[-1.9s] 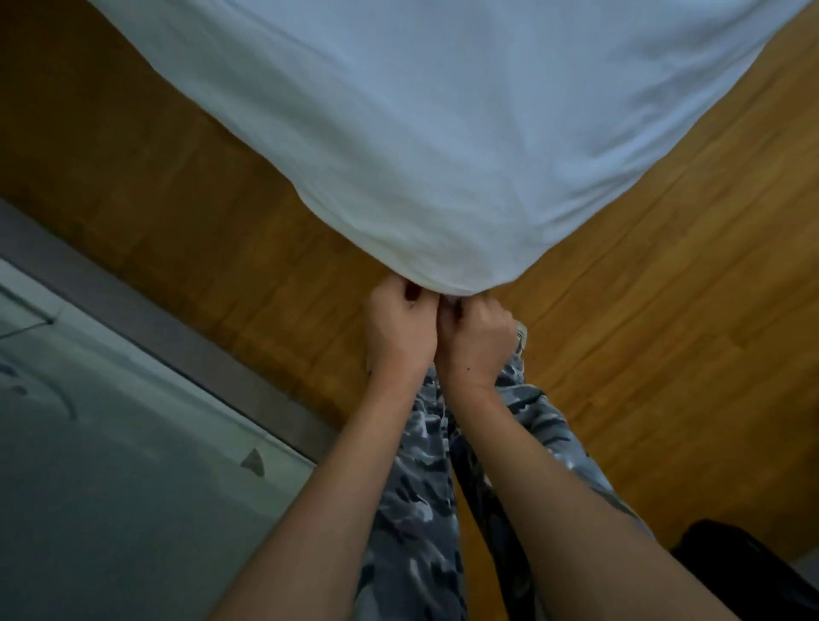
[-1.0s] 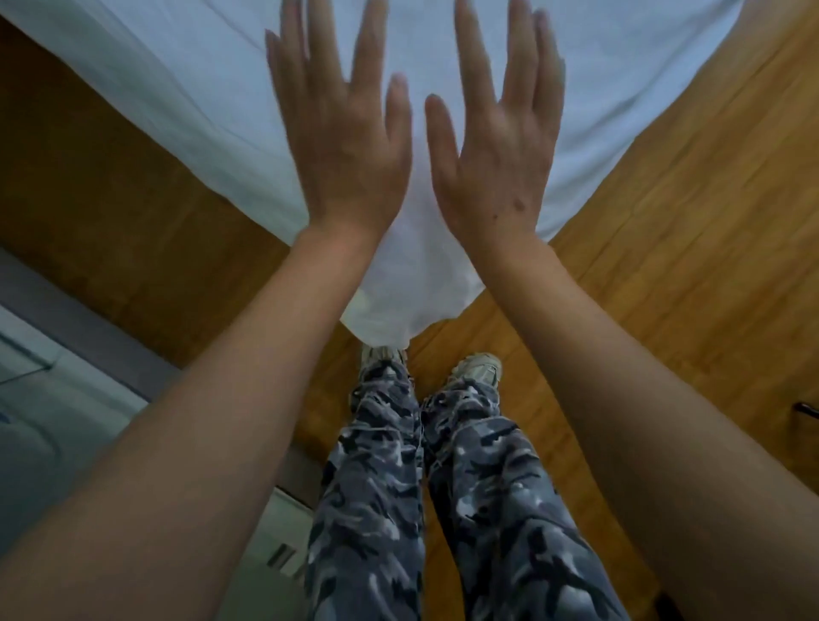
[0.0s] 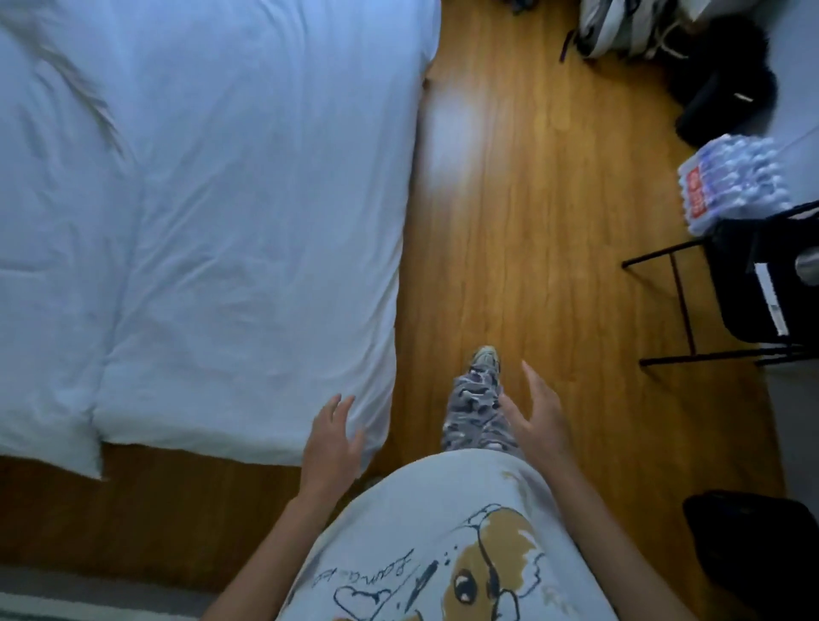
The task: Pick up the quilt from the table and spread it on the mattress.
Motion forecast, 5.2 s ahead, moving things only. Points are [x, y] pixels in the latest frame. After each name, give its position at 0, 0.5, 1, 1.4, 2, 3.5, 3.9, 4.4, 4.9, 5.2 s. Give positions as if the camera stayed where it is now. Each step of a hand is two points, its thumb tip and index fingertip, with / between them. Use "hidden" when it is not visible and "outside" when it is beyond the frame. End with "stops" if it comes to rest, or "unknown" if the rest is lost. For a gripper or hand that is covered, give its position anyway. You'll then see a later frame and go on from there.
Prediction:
white quilt: [218, 218] [218, 218] [218, 218] [218, 218] [218, 218] [218, 218] [218, 218] [218, 218] [218, 218] outside
left hand: [360, 423]/[350, 395] [490, 190]/[481, 173] [474, 46]/[469, 39] outside outside outside outside outside outside outside
right hand: [502, 396]/[521, 364] [593, 193]/[602, 173] [578, 49]/[584, 50] outside outside outside outside outside outside outside

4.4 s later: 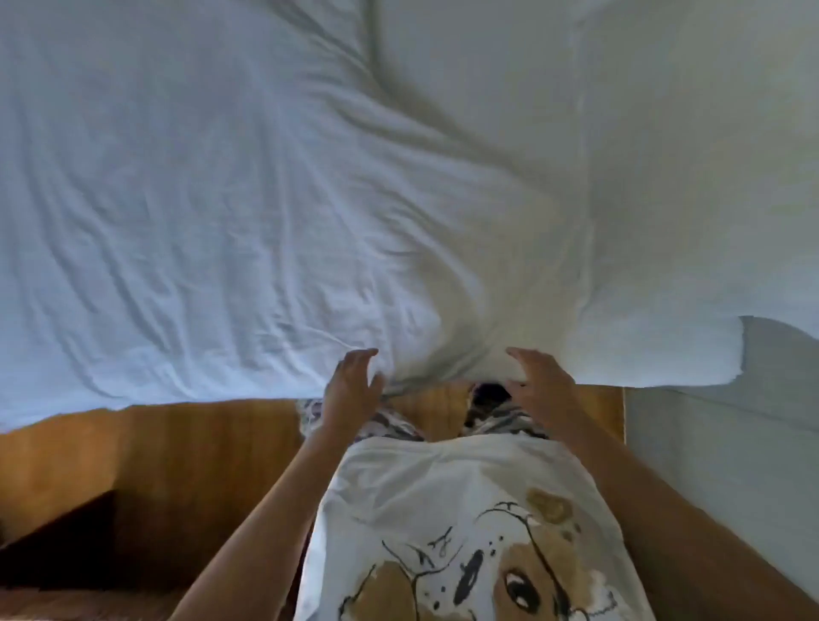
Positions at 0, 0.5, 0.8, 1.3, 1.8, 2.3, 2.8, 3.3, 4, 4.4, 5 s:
white quilt: [230, 205] [230, 205] [368, 273] [369, 272] [370, 276] [342, 261] [228, 242] [32, 247] [37, 181] outside [64, 228]
left hand: [376, 374]/[371, 350] [442, 371]/[414, 342] [435, 367]/[408, 339] [430, 347]/[420, 343] [466, 366]/[452, 368] [469, 397]/[448, 379] [475, 356]/[457, 344] [265, 399]/[254, 374] [124, 371]/[133, 354] [52, 408]/[63, 388] [80, 433]/[88, 414]
right hand: [502, 378]/[507, 347] [508, 346]/[477, 299] [471, 341]/[456, 305] [465, 320]/[470, 305] [517, 379]/[512, 352] [540, 264]/[570, 232] [503, 350]/[501, 334] [259, 442]/[273, 427] [117, 446]/[130, 421] [44, 479]/[58, 456] [170, 450]/[186, 437]

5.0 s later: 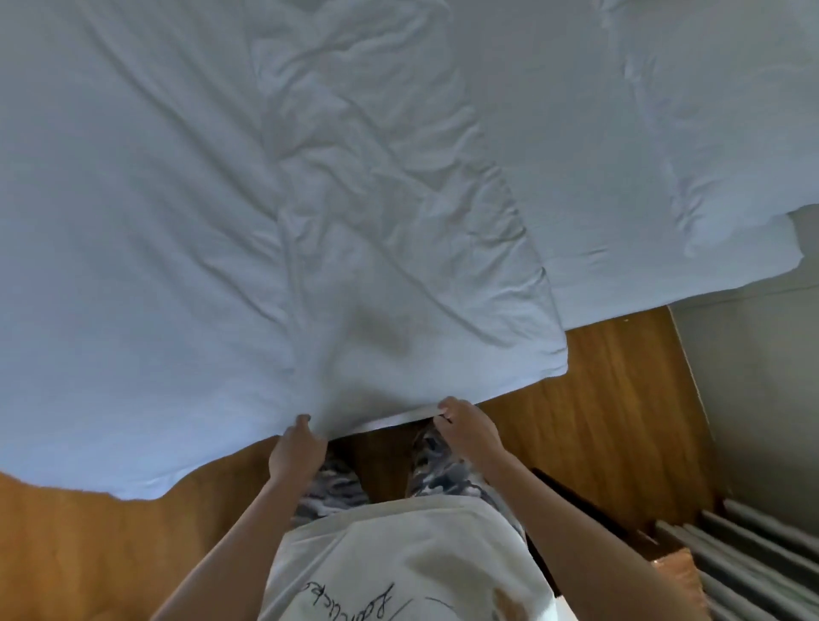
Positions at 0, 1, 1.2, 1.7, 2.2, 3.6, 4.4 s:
white quilt: [256, 218] [393, 292] [388, 294] [382, 280] [336, 266] [324, 285] [324, 285]
left hand: [318, 433]/[308, 417] [345, 366]/[329, 375] [347, 393]/[339, 399] [354, 359]/[319, 363] [336, 320]/[320, 336] [279, 169]/[252, 165] [310, 269]/[289, 255]
right hand: [436, 415]/[436, 404] [542, 354]/[538, 344] [556, 389]/[549, 388] [505, 304]/[519, 283] [416, 365]/[406, 342] [317, 232]/[306, 217] [390, 185]/[394, 163]

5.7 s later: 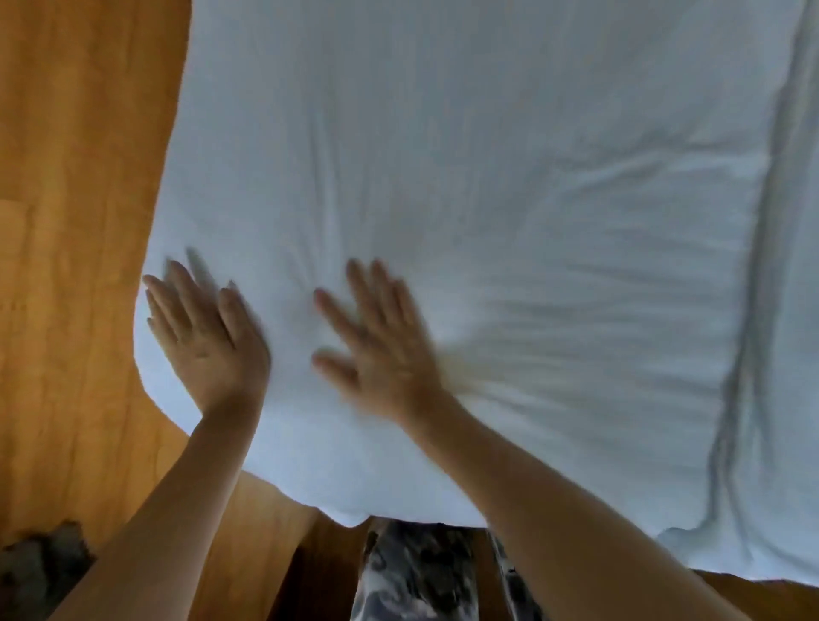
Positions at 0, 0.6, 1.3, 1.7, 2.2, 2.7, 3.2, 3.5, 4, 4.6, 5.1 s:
left hand: [217, 288]/[166, 266] [266, 263]/[226, 223] [140, 322]/[125, 306] [345, 326]/[322, 285] [749, 414]/[711, 362] outside outside outside [789, 472]/[769, 419] outside unknown
right hand: [320, 354]/[327, 295] [545, 336]/[553, 300] [210, 380]/[201, 326] [409, 424]/[390, 404] [764, 412]/[747, 367] outside outside outside [814, 471]/outside outside unknown

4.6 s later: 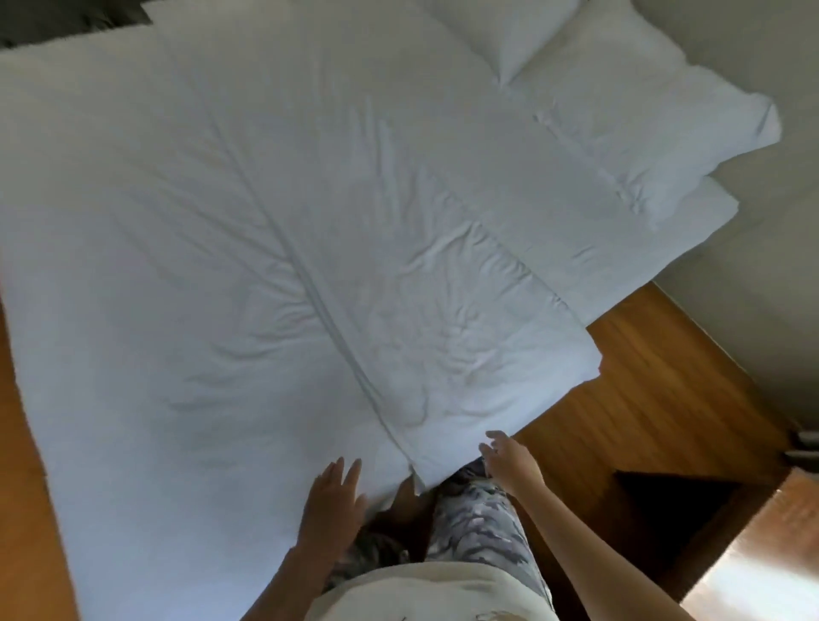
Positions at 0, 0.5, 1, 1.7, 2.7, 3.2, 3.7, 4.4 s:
left hand: [364, 488]/[359, 451] outside outside outside outside outside [200, 220]/[219, 213] [104, 317]/[125, 328]
right hand: [481, 449]/[483, 437] [401, 546]/[417, 495] outside/[253, 600] outside outside outside/[24, 276] [213, 244]/[242, 243] [165, 333]/[183, 353]

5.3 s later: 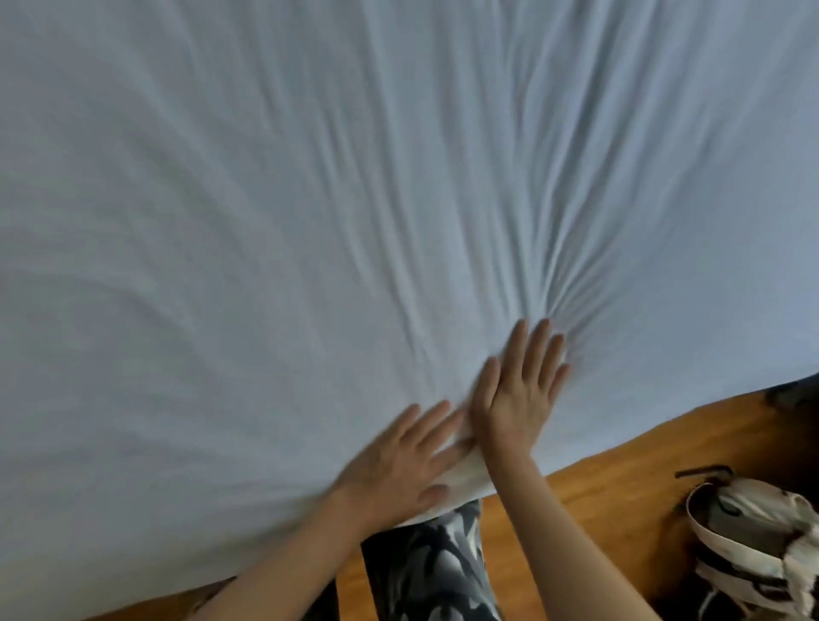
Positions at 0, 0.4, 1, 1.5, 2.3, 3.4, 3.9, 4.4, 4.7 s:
left hand: [442, 483]/[467, 432] [469, 304]/[483, 272] [625, 433]/[644, 415] [390, 317]/[407, 267] outside outside outside unknown
right hand: [496, 358]/[527, 324] [549, 238]/[593, 194] [744, 329]/[779, 327] [560, 239]/[621, 200] outside outside unknown

